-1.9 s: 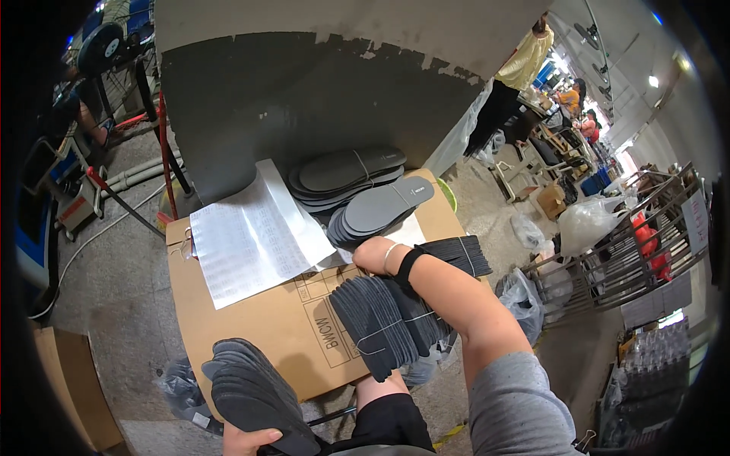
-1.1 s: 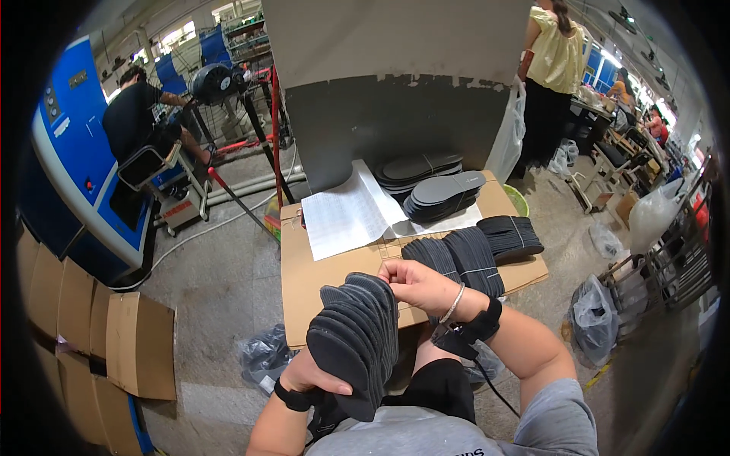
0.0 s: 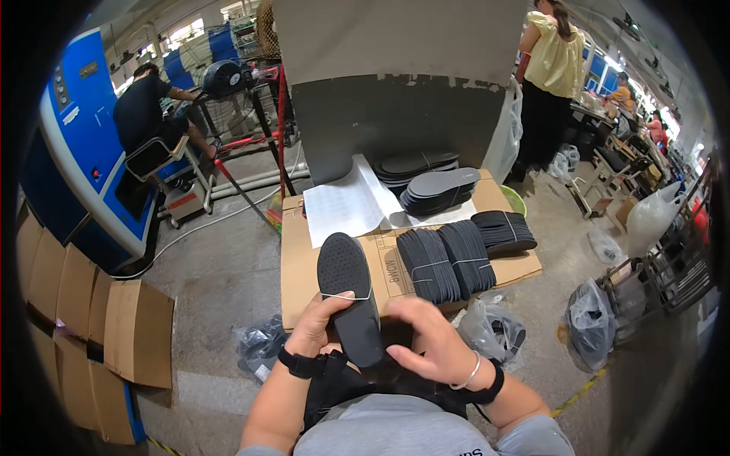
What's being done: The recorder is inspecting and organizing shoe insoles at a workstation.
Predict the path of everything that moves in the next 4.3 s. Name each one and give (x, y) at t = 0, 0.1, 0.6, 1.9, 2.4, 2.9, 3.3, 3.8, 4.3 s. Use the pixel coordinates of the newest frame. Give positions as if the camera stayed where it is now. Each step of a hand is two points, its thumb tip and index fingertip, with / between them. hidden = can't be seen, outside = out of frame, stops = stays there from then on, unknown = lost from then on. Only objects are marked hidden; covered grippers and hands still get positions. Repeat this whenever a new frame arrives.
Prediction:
stack of black insoles: (349, 299) (373, 302) (450, 258) (497, 198) stops
white rubber band: (348, 298) (371, 303) (450, 264) (501, 195) stops
banded bundle of gray insoles: (428, 266) (428, 266) (428, 266) (422, 277) (388, 292) (353, 310) (366, 294) (366, 299) (365, 305)
left hand: (351, 299)/(355, 287) (371, 305)/(374, 292) (401, 320)/(389, 291) (422, 286)/(412, 278) (381, 303)/(377, 294) (324, 308)/(349, 296) (355, 292)/(348, 281) (358, 298)/(335, 287) (354, 299)/(343, 285)
right hand: (394, 351)/(393, 308) (391, 329)/(406, 285) (456, 275)/(474, 240) (473, 256)/(471, 234) (404, 312)/(415, 281) (388, 321)/(378, 297) (366, 317)/(382, 278) (366, 302)/(373, 278) (364, 309)/(372, 282)

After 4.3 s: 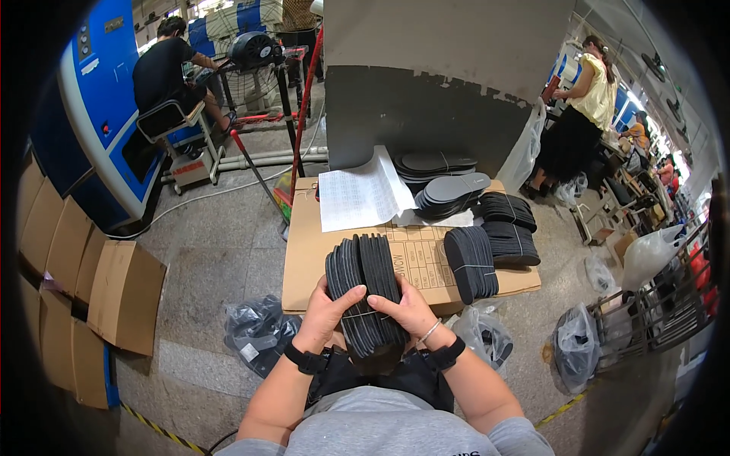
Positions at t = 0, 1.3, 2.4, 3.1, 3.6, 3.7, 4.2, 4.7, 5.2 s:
banded bundle of gray insoles: (370, 295) (375, 288) (386, 249) (428, 270) (434, 268) stops
loose stack of gray insoles: (346, 291) (342, 285) (362, 273) (332, 269) (353, 268) stops
white label sheet: (363, 193) (363, 193) (363, 193) (363, 193) (363, 193) (363, 193) (379, 177) (376, 207) (370, 313)
gray insole with white logo: hidden hidden hidden (332, 269) (353, 268) stops
left hand: (362, 288)/(350, 273) (360, 293)/(347, 272) (368, 293)/(339, 243) (315, 255)/(317, 253) (350, 264)/(340, 261) (354, 266)/(341, 261) (338, 263)/(322, 252) (315, 241)/(297, 208) (315, 280)/(291, 242)
right hand: (370, 300)/(379, 273) (375, 300)/(390, 269) (373, 288)/(403, 250) (436, 270)/(440, 264) (408, 246)/(417, 239) (400, 233)/(407, 234) (389, 185)/(392, 184) (474, 225)/(454, 191) (434, 276)/(447, 239)

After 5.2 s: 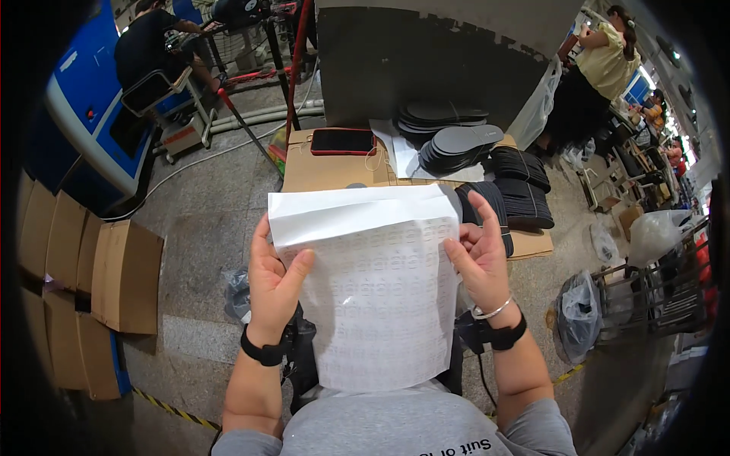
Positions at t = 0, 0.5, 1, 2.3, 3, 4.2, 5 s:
white label sheet: (374, 285) (380, 276) (380, 296) (373, 308) (371, 311) (387, 313) (380, 313)
gray insole with white logo: (356, 229) (356, 229) (356, 229) (356, 229) (356, 229) (356, 229) (397, 207)
left hand: (309, 251)/(280, 206) (314, 258)/(311, 236) (327, 297)/(324, 293) (358, 295)/(366, 291) (358, 307)/(366, 290) (363, 308)/(376, 296) (352, 297)/(358, 297)
right hand: (448, 242)/(463, 200) (445, 258)/(446, 231) (433, 288)/(435, 282) (368, 291)/(364, 282) (369, 276)/(370, 271) (359, 265)/(361, 255) (381, 239)/(389, 229)

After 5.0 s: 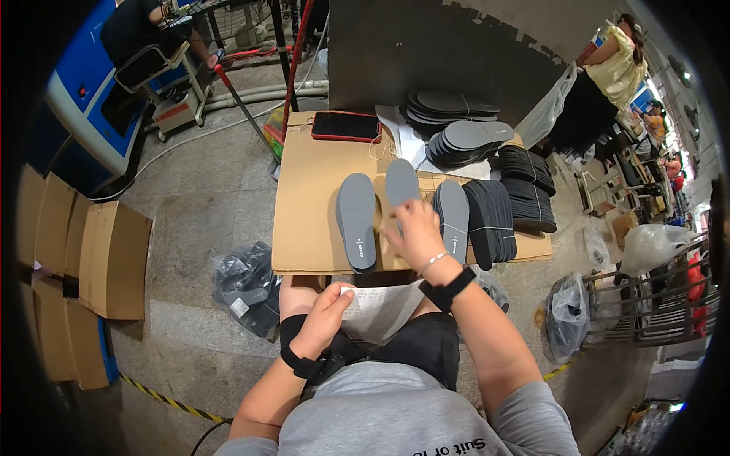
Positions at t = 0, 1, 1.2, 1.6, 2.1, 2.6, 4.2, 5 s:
gray insole with white logo: (357, 221) (357, 221) (357, 221) (357, 221) (357, 221) (360, 219) (405, 205) (405, 205)
right hand: (385, 233)/(393, 222) (362, 246)/(365, 243) (358, 249)/(361, 247) (358, 253)/(359, 250) (357, 250)/(360, 248) (355, 249)/(360, 236) (369, 244)/(373, 241) (354, 254)/(355, 245)

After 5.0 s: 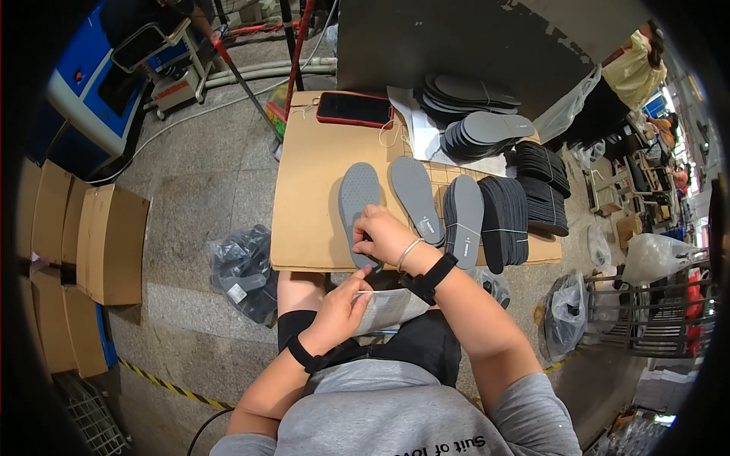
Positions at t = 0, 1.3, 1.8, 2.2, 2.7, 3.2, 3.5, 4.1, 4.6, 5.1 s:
white label sheet: (390, 310) (376, 298) (395, 306) (400, 310) (400, 310) (383, 318) (367, 304) (370, 298) (378, 292) (386, 303)
gray insole with white logo: hidden (359, 214) (359, 214) (359, 214) (359, 214) (364, 210) (419, 199) stops
left hand: (369, 296)/(367, 292) (349, 280)/(351, 279) (374, 296)/(373, 290) (374, 299)/(373, 294) (374, 297)/(372, 293) (367, 305)/(366, 302) (340, 289)/(339, 285) (352, 284)/(354, 278) (355, 290)/(359, 284) (366, 308)/(369, 301)
right hand: (359, 249)/(360, 239) (377, 286)/(377, 277) (374, 236)/(377, 230) (362, 247)/(364, 243) (360, 248)/(362, 238) (361, 239)/(368, 218) (387, 283)/(384, 261) (374, 284)/(372, 274) (377, 252)/(377, 247) (363, 250)/(364, 244)

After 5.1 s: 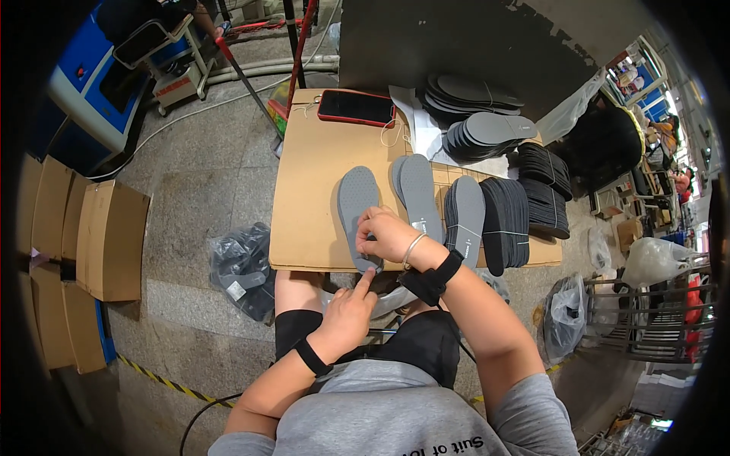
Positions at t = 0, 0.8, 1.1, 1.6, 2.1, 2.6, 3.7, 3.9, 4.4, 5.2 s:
white label sheet: (386, 303) (385, 304) (386, 302) (390, 303) (377, 307) (369, 301) (382, 310) (383, 310) (380, 318) (368, 309)
gray insole with white logo: (360, 217) (360, 217) (365, 215) (400, 189) (419, 200) (419, 200) (419, 200) (419, 200) (419, 200) hidden
gray insole with white logo: hidden hidden hidden (360, 219) (360, 219) (360, 219) (360, 219) (360, 219) (365, 214) (410, 205)
left hand: (365, 309)/(368, 302) (365, 306)/(368, 302) (364, 306)/(368, 300) (357, 303)/(358, 298) (357, 290)/(358, 285) (355, 284)/(354, 281) (364, 304)/(366, 301) (364, 304)/(365, 301) (360, 309)/(363, 303) (359, 286)/(360, 283)
right hand: (362, 250)/(364, 244) (361, 253)/(363, 244) (357, 241)/(363, 221) (382, 231)/(397, 199) (382, 284)/(378, 275) (378, 292)/(376, 284) (358, 250)/(362, 245) (358, 254)/(361, 241) (361, 233)/(374, 208) (379, 290)/(374, 281)

